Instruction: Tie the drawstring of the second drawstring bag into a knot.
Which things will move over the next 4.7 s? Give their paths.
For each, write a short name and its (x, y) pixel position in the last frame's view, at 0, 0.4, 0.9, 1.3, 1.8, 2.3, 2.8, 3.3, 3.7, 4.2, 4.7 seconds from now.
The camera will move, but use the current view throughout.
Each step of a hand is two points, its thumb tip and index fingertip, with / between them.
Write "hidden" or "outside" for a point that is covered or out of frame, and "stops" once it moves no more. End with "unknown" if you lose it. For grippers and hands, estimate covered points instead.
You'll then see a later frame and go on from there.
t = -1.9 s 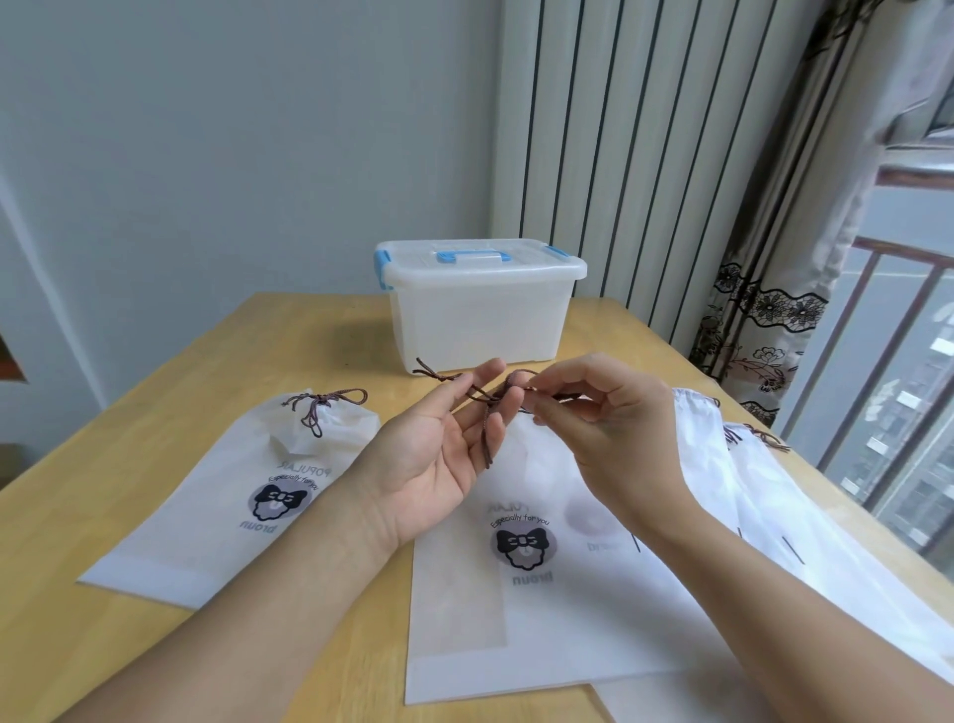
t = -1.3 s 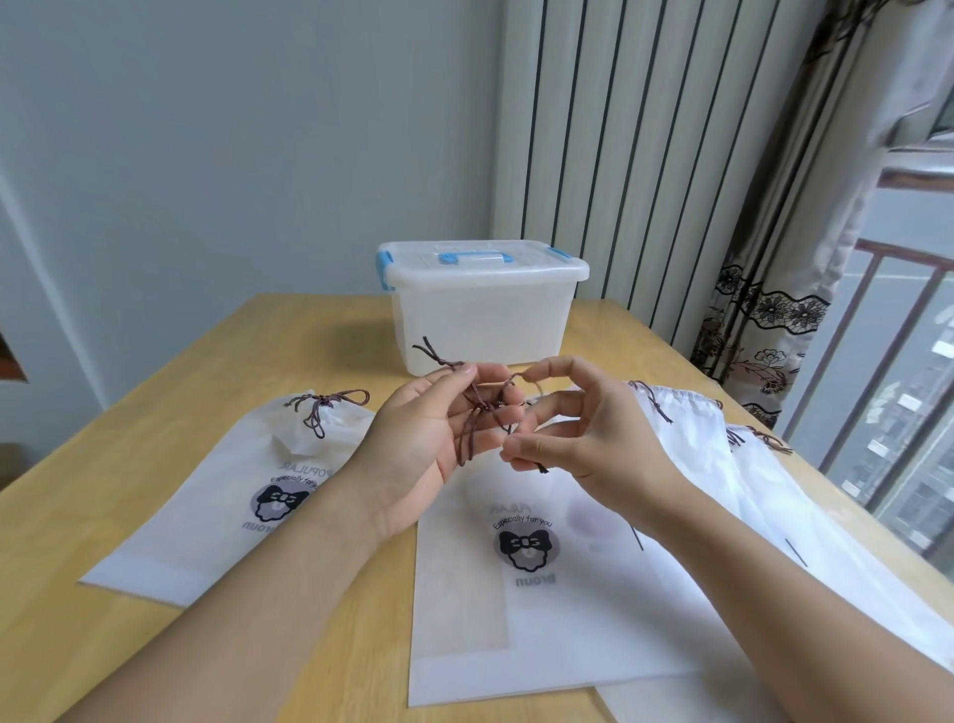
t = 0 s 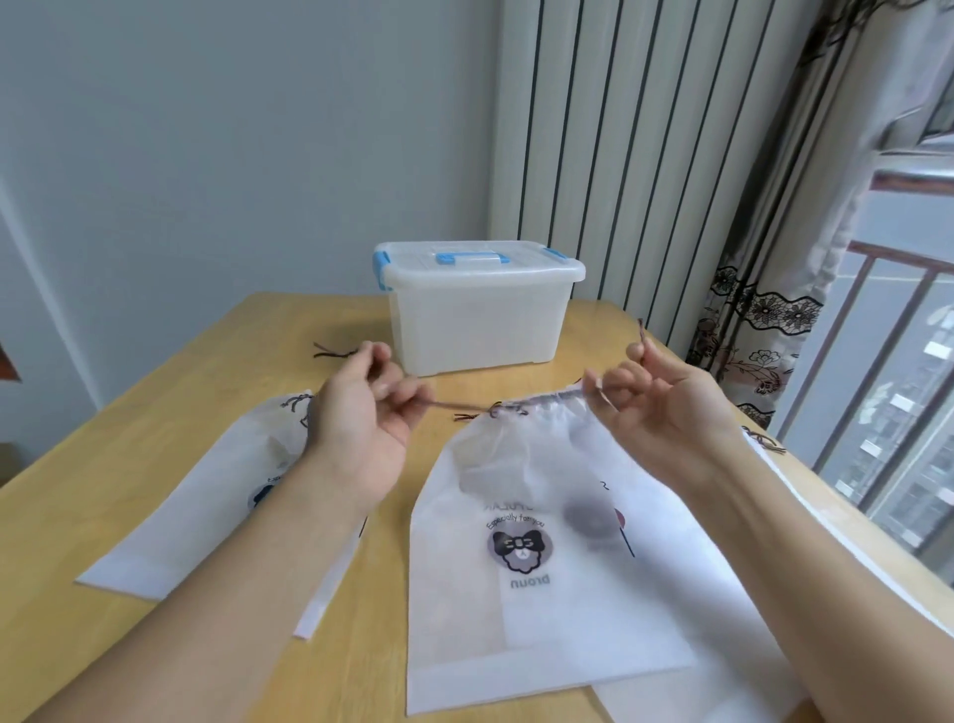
white drawstring bag with black bow print: (519, 544) (515, 553) (518, 566) (549, 599) (575, 615) (564, 620) (565, 615) (569, 611) (574, 620) (561, 588) (548, 574)
left hand: (376, 347)/(385, 357) (480, 433)/(457, 427) (486, 396)/(479, 441) (501, 393)/(520, 422) (517, 425)/(521, 467) (513, 421)/(534, 433) (512, 421)/(516, 403) (509, 422)/(528, 428) (528, 442)/(537, 458) (493, 395)/(523, 426) (502, 404)/(509, 418)
right hand: (637, 344)/(642, 357) (536, 422)/(540, 390) (548, 402)/(575, 446) (531, 418)/(553, 451) (523, 438)/(513, 423) (531, 410)/(533, 426) (544, 402)/(545, 412) (546, 401)/(540, 396) (523, 425)/(514, 424) (514, 420)/(526, 445) (521, 432)/(510, 440)

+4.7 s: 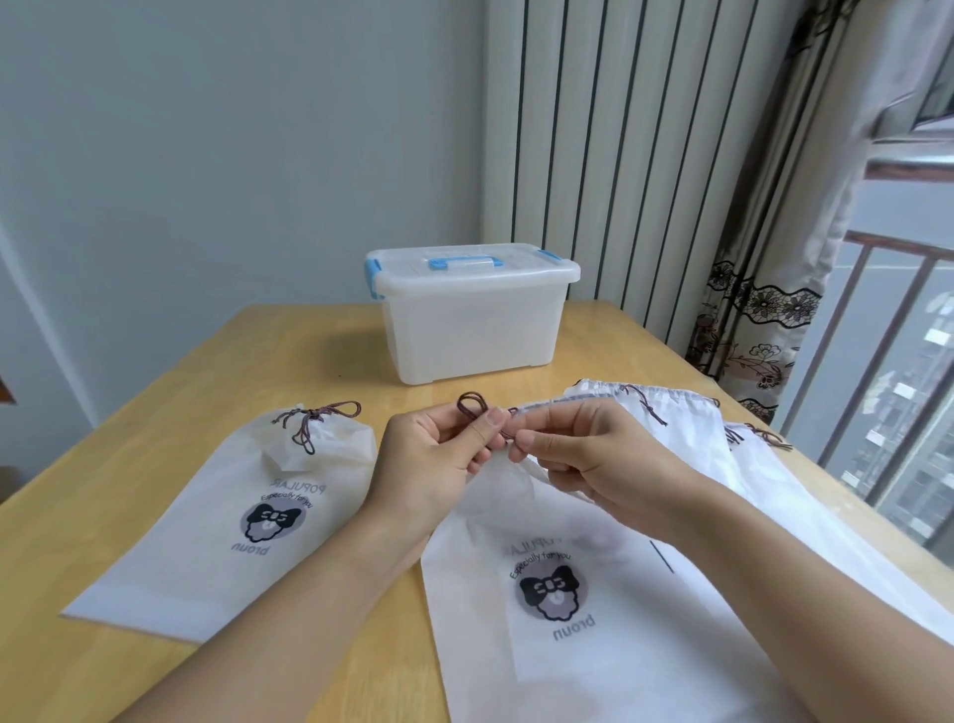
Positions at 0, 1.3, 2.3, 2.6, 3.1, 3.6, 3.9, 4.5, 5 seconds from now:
white drawstring bag with black bow print: (552, 587) (578, 594) (469, 623) (457, 606) (454, 611) (452, 613) (450, 616) (455, 628) (422, 626)
left hand: (498, 411)/(506, 425) (511, 423)/(517, 413) (520, 437)/(527, 421) (512, 429)/(521, 416) (516, 434)/(524, 425) (506, 424)/(518, 429) (508, 429)/(523, 424) (519, 438)/(530, 427) (513, 462)/(531, 452)
right hand: (518, 440)/(508, 448) (519, 447)/(529, 440) (515, 461)/(525, 438) (536, 423)/(541, 411) (535, 430)/(527, 421) (520, 434)/(505, 436) (509, 451)/(522, 434) (525, 449)/(534, 451) (524, 466)/(512, 468)

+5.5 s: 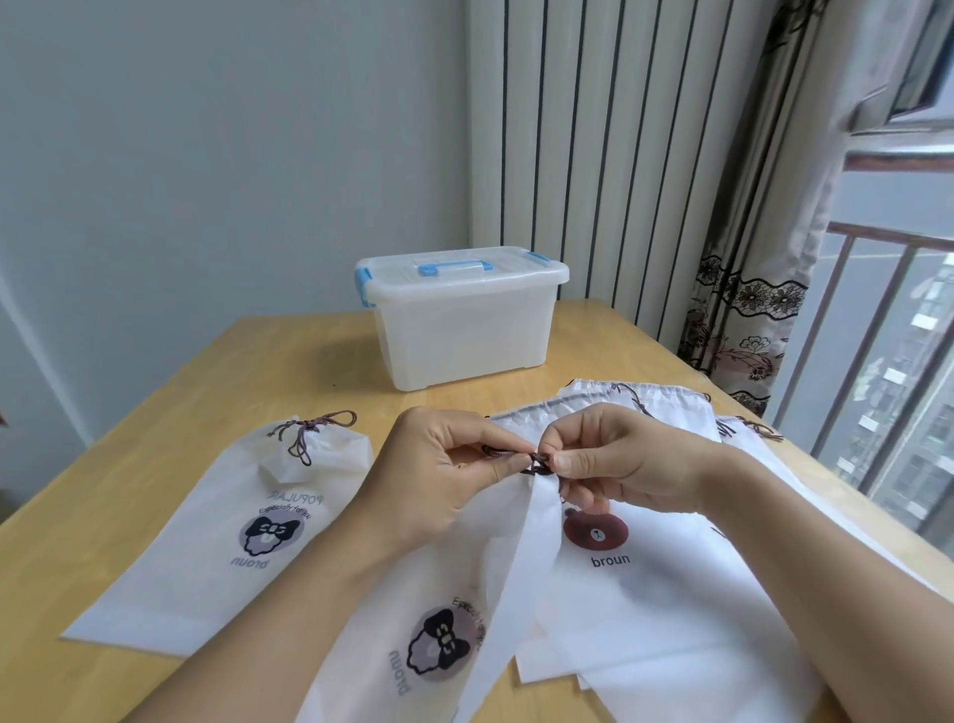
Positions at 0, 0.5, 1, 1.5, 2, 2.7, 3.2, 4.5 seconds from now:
white drawstring bag with black bow print: (443, 632) (464, 614) (432, 609) (461, 617) (466, 600) (425, 570) (431, 600) (454, 598)
left hand: (526, 463)/(533, 447) (515, 446)/(520, 434) (504, 437)/(515, 423) (512, 447)/(521, 445) (510, 436)/(503, 397) (505, 421)/(516, 409) (508, 438)/(504, 431) (484, 427)/(496, 423)
right hand: (543, 464)/(554, 477) (539, 378)/(539, 426) (532, 397)/(537, 417) (512, 455)/(514, 461) (518, 428)/(512, 444) (518, 407)/(523, 438) (510, 422)/(513, 447) (520, 414)/(514, 445)

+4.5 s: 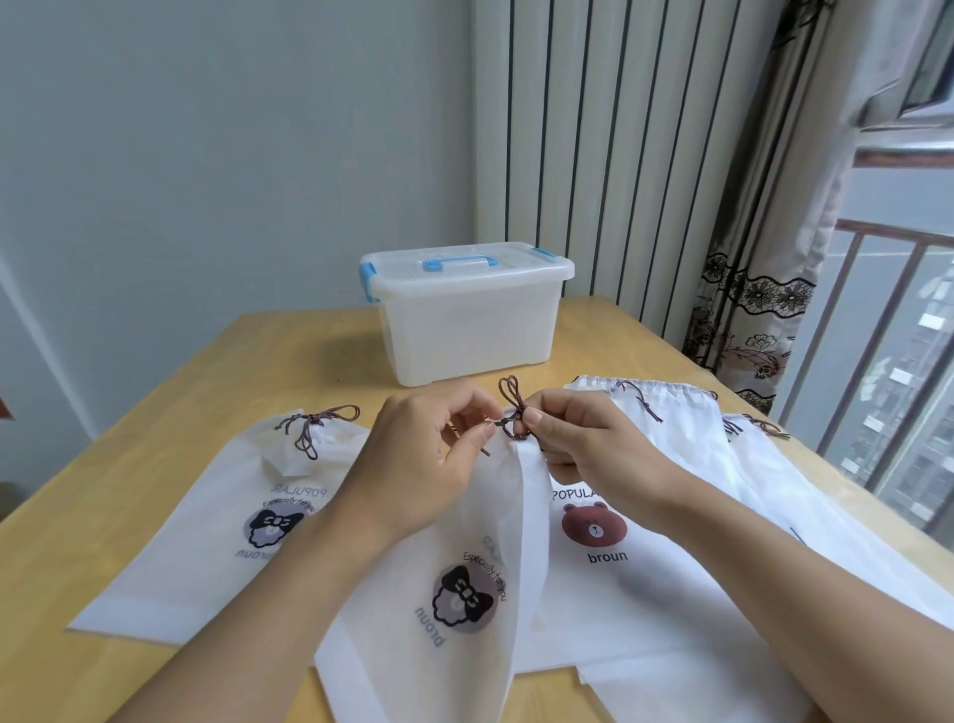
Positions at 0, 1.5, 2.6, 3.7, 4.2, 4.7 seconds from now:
white drawstring bag with black bow print: (459, 593) (459, 603) (464, 585) (483, 584) (434, 589) (446, 572)
left hand: (489, 423)/(502, 418) (516, 443)/(523, 426) (504, 420)/(515, 424) (512, 415)/(518, 428) (502, 415)/(493, 418) (519, 438)/(523, 403)
right hand: (526, 410)/(519, 440) (517, 424)/(525, 454) (518, 415)/(516, 430) (522, 417)/(516, 427) (519, 419)/(519, 446) (528, 419)/(546, 435)

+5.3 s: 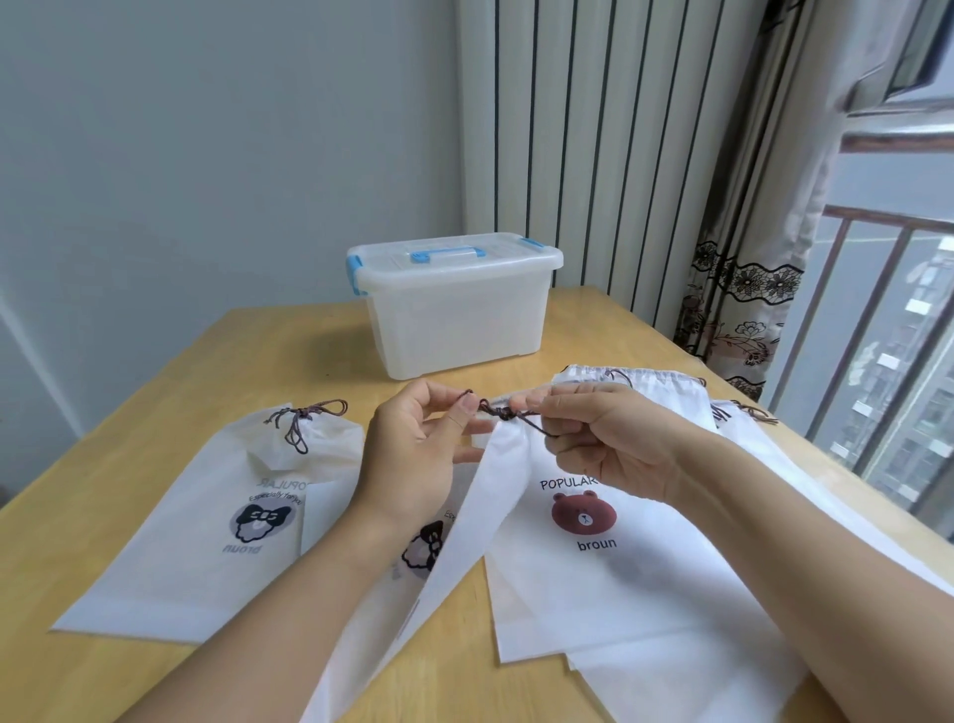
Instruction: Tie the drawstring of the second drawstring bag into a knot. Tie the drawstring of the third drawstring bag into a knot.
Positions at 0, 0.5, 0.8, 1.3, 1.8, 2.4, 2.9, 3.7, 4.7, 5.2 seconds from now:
white drawstring bag with black bow print: (423, 552) (436, 565) (359, 537) (263, 550) stops
white drawstring bag with brown bear print: (584, 513) (584, 513) (584, 513) (579, 474) (504, 575) (500, 560) (482, 510) (500, 549) (504, 554) (507, 543)
left hand: (472, 399)/(472, 407) (521, 430)/(485, 393) (403, 425)/(412, 394) (460, 448)/(495, 437) (461, 383)/(466, 415) (327, 340)/(385, 363) (200, 315)/(234, 366) (452, 351)/(490, 382) (496, 393)/(527, 416) (467, 385)/(498, 376)
right hand: (526, 408)/(510, 415) (495, 465)/(519, 461) (563, 384)/(572, 343) (611, 328)/(606, 334) (524, 399)/(525, 415) (581, 357)/(631, 382) (672, 302)/(699, 332) (534, 364)/(510, 349) (513, 392)/(488, 394) (513, 403)/(515, 340)

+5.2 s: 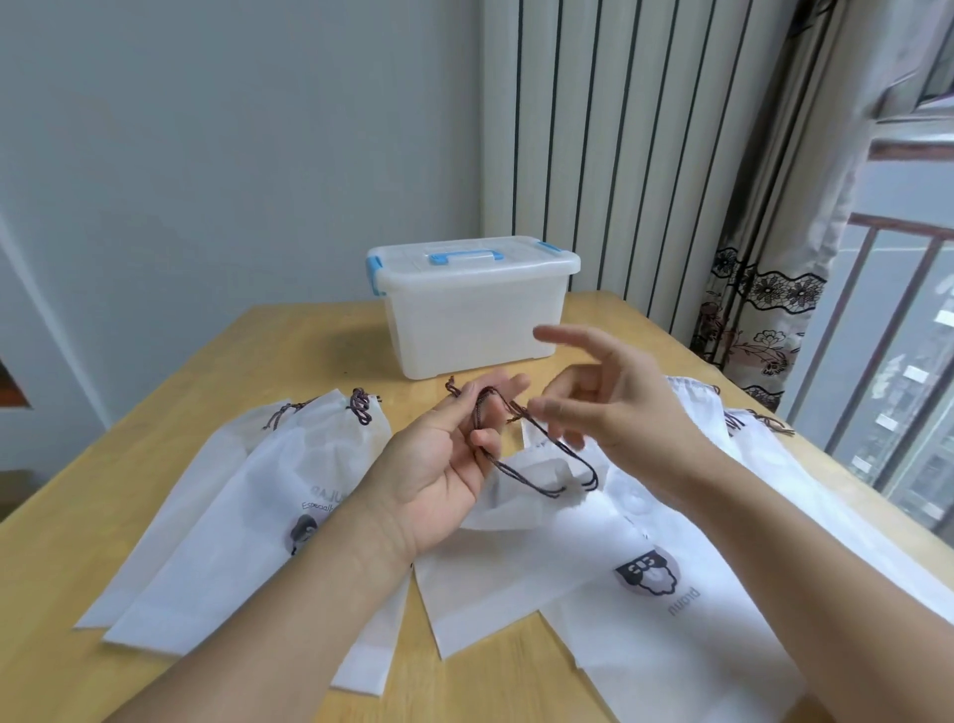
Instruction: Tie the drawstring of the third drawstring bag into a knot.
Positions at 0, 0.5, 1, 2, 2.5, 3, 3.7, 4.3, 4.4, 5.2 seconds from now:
white drawstring bag with brown bear print: (519, 543) (514, 546) (515, 542) (546, 567) (543, 568) (501, 584) (500, 590) (503, 589) (500, 591) (504, 577)
left hand: (483, 387)/(513, 379) (475, 369)/(523, 387) (488, 370)/(528, 412) (516, 411)/(511, 444) (498, 412)/(472, 466) (496, 390)/(536, 419) (521, 428)/(538, 459) (529, 426)/(551, 441) (531, 428)/(553, 443) (523, 424)/(532, 423)
right hand: (527, 406)/(531, 344) (535, 374)/(524, 444) (565, 352)/(552, 354) (548, 408)/(568, 427) (546, 405)/(578, 446) (545, 429)/(564, 448) (534, 413)/(515, 406) (535, 395)/(540, 424) (530, 406)/(530, 421) (540, 393)/(543, 410)

